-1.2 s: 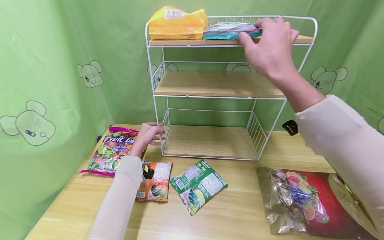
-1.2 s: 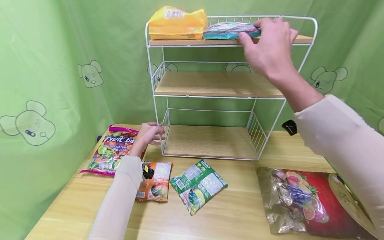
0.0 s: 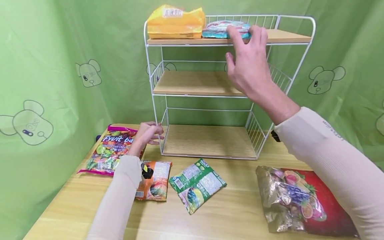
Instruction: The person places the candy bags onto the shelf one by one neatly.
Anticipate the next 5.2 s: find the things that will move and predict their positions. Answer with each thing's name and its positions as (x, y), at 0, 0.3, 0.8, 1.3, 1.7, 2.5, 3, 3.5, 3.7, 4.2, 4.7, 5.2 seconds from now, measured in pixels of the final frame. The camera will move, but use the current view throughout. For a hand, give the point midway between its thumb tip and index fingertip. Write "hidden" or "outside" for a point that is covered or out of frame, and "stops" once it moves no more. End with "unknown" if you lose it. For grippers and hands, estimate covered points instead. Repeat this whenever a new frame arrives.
green Fox's candy bag: (197, 185) (197, 185) (197, 185) (197, 185) (197, 185) (197, 185) (198, 183) (197, 178) (198, 178) (206, 170) (221, 181) (223, 184)
right hand: (237, 41) (243, 39) (252, 61) (233, 125) (223, 155) (218, 170) (215, 168) (219, 165) (220, 164) (225, 155) (228, 155) (218, 160)

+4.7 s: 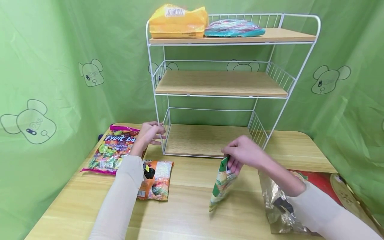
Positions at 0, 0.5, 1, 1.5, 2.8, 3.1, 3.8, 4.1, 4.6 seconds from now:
green Fox's candy bag: (223, 181) (225, 185) (227, 189) (227, 188) (227, 187) (228, 186) (226, 185) (225, 184) (223, 180)
right hand: (230, 156) (221, 161) (219, 161) (230, 163) (242, 177) (242, 177) (240, 175) (238, 170) (237, 169)

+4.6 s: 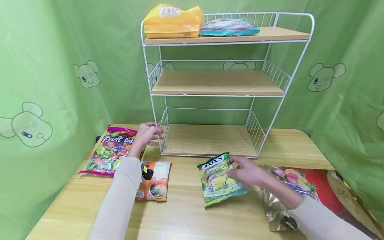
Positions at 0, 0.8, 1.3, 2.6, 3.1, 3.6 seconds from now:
green Fox's candy bag: (221, 179) (222, 158) (232, 125) hidden hidden (262, 22)
right hand: (235, 167) (237, 147) (250, 110) unknown

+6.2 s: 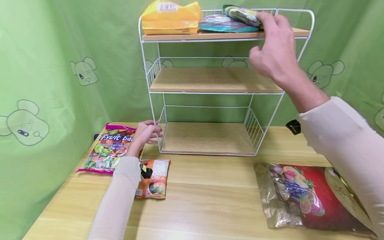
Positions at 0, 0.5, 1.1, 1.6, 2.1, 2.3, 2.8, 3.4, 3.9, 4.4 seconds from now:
green Fox's candy bag: (248, 17) (250, 17) (252, 18) (257, 19) stops
right hand: (267, 33) (270, 32) (270, 31) (235, 90) (214, 145) (207, 158) (190, 176) (176, 179) (169, 181) (173, 185)

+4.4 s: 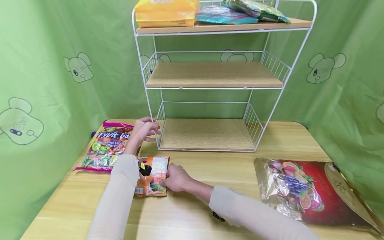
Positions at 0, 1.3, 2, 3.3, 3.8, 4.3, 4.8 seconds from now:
orange Fox's candy bag: (152, 176) (205, 175) (205, 175) (209, 168) (211, 158) (199, 169) (201, 176)
right hand: (172, 183) (228, 170) (224, 172) (224, 158) (222, 157) (207, 174) (220, 157)

